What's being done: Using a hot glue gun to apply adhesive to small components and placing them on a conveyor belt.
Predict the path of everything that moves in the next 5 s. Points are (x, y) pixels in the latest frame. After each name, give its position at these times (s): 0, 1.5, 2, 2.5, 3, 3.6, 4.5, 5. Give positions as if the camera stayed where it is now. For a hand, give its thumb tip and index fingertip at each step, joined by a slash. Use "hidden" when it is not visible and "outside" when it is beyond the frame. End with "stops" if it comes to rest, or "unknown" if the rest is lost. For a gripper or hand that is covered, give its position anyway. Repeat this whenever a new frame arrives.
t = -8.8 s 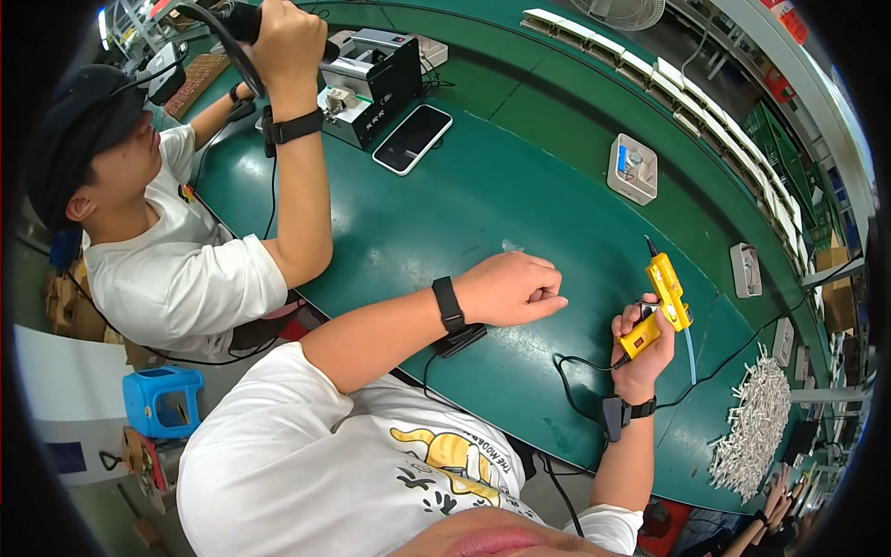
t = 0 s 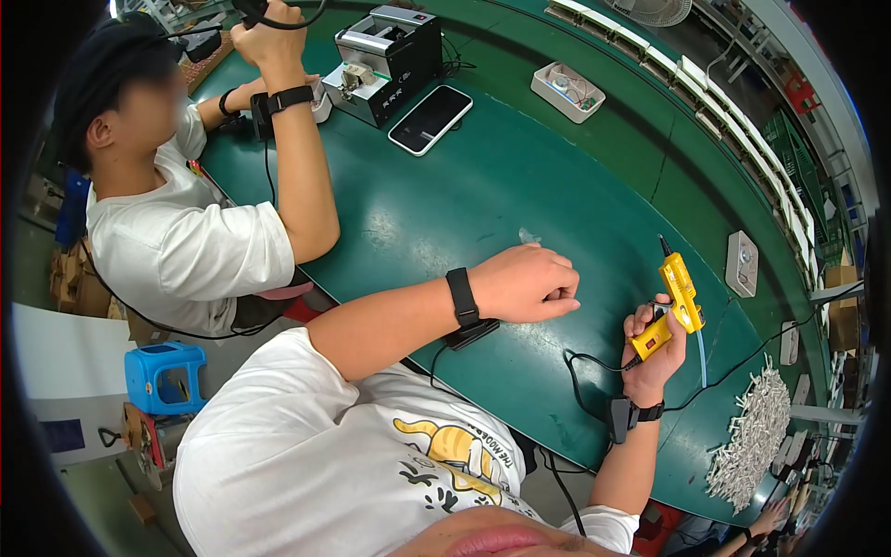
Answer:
white plastic housing with electronics: (568, 91) (568, 91) (568, 91) (568, 91) (568, 91) (568, 91) (595, 218) (611, 253)
left hand: (572, 307)/(554, 300) (573, 307)/(555, 300) (572, 308)/(555, 301) (571, 308)/(554, 301) (574, 298)/(558, 293) (578, 123)/(595, 108) (499, 183)/(481, 176) (509, 220)/(511, 201)

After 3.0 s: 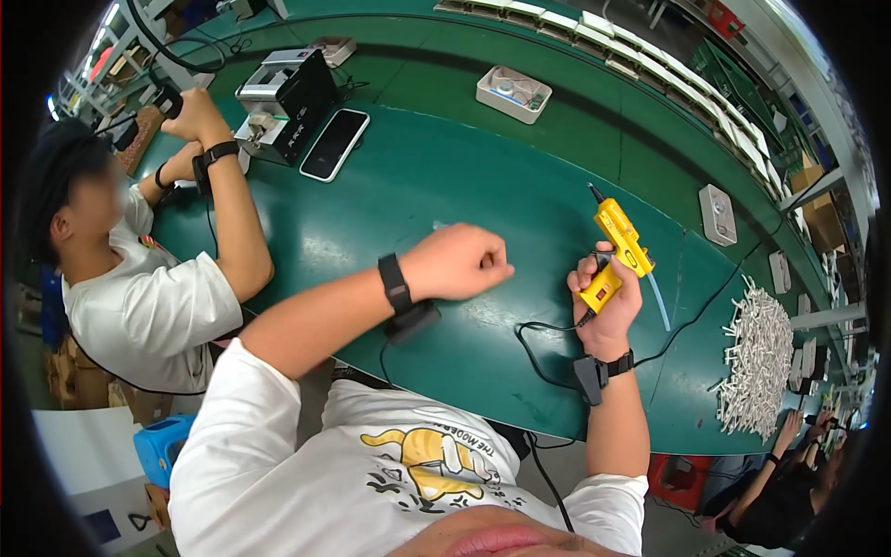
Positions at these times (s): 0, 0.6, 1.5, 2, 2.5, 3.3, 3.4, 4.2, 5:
yellow hot glue gun: (621, 241) (615, 241) (602, 229) (607, 233) (610, 234) (614, 235) (614, 234) (568, 279) (550, 282)
white plastic housing with electronics: (512, 93) (512, 93) (414, 157) (430, 184) (439, 200) (478, 271) (477, 269) (480, 285) (480, 285)
blue cylindrical battery: hidden hidden (503, 205) (503, 205) (503, 205) (503, 205) (503, 205) (494, 220) (499, 229)
left hand: (509, 273)/(492, 271) (483, 104)/(497, 84) (407, 183)/(388, 181) (421, 214)/(418, 195) (421, 222)/(441, 169) (464, 262)/(463, 235) (466, 256)/(462, 236) (477, 229)/(465, 229) (480, 227)/(472, 228)
right hand: (617, 257)/(601, 244) (605, 253)/(588, 242) (588, 235)/(573, 227) (594, 240)/(577, 230) (595, 241)/(580, 232) (611, 252)/(591, 239) (611, 252)/(591, 239) (563, 294)/(549, 302) (538, 296)/(535, 313)

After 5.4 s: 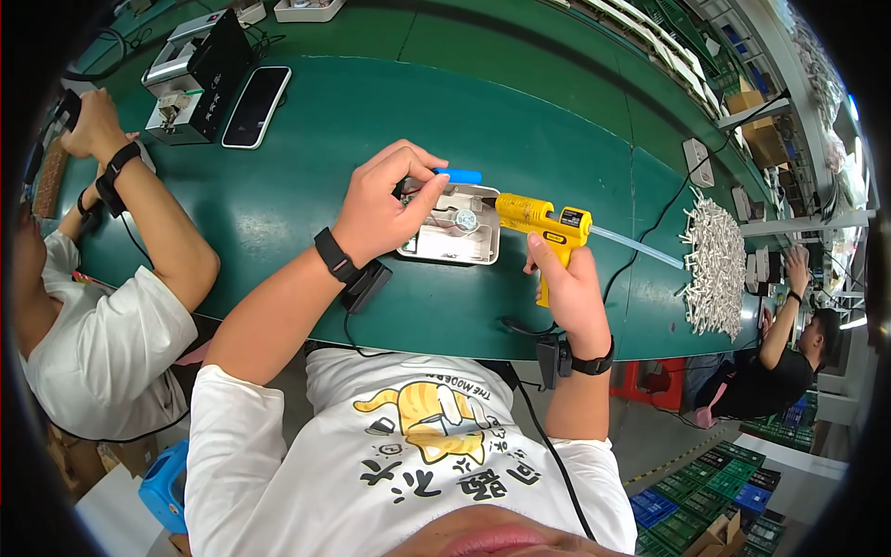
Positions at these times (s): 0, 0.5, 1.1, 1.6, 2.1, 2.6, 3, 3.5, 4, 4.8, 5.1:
yellow hot glue gun: (544, 224) (545, 229) (546, 220) (553, 227) (547, 231) (501, 219) (501, 205) (581, 181) (584, 175) (575, 168) (576, 167)
white plastic housing with electronics: (450, 226) (450, 226) (450, 226) (449, 222) (446, 222) (444, 230) (446, 228) (468, 200) (585, 70) stops
blue cylindrical battery: (458, 175) (463, 197) (460, 200) (458, 198) (457, 198) (571, 63) stops
white plastic housing with electronics: (309, 8) (309, 8) (309, 8) (309, 8) (309, 8) (309, 8) (309, 8) (309, 8) (309, 8) (395, 7) (405, 20)
left hand: (441, 180)/(427, 182) (447, 196)/(438, 194) (440, 181)/(443, 170) (439, 189)/(441, 181) (433, 190)/(441, 182) (420, 207)/(446, 186) (419, 204)/(445, 182) (424, 238)/(423, 157) (442, 105)/(434, 54) (370, 39)/(373, 7) (389, 50)/(368, 20)
right hand: (531, 237)/(529, 259) (532, 244)/(531, 264) (539, 233)/(532, 252) (539, 239)/(535, 259) (532, 248)/(529, 265) (490, 237)/(492, 255) (493, 224)/(490, 242) (585, 193)/(559, 200) (591, 186)/(564, 189) (578, 181)/(551, 183) (577, 180)/(551, 182)

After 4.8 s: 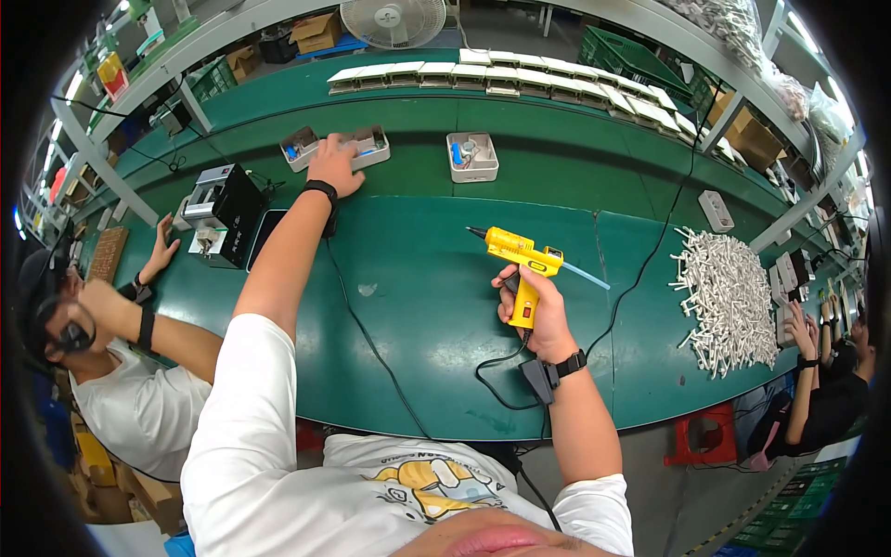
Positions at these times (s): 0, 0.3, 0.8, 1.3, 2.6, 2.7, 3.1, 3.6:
yellow hot glue gun: (523, 255) (524, 254) (522, 256) (532, 255) (530, 310) (536, 326) (540, 336) (542, 344)
white plastic housing with electronics: (363, 146) (371, 157) (365, 164) (396, 277) (416, 360) stops
blue cylindrical battery: hidden (373, 161) (373, 161) hidden (435, 338) (435, 338) (439, 336) (424, 337)
left hand: (354, 175)/(351, 147) (368, 184)/(349, 159) (364, 185)/(355, 176) (409, 317)/(391, 303) (413, 342)/(411, 337) (416, 343)/(413, 339) (421, 338)/(415, 333) (418, 345)/(417, 332)
right hand: (528, 267)/(505, 275) (527, 265)/(505, 274) (525, 267)/(505, 274) (533, 265)/(512, 269) (525, 329)/(511, 334) (529, 344)/(516, 347) (535, 358)/(523, 360) (535, 365)/(523, 368)

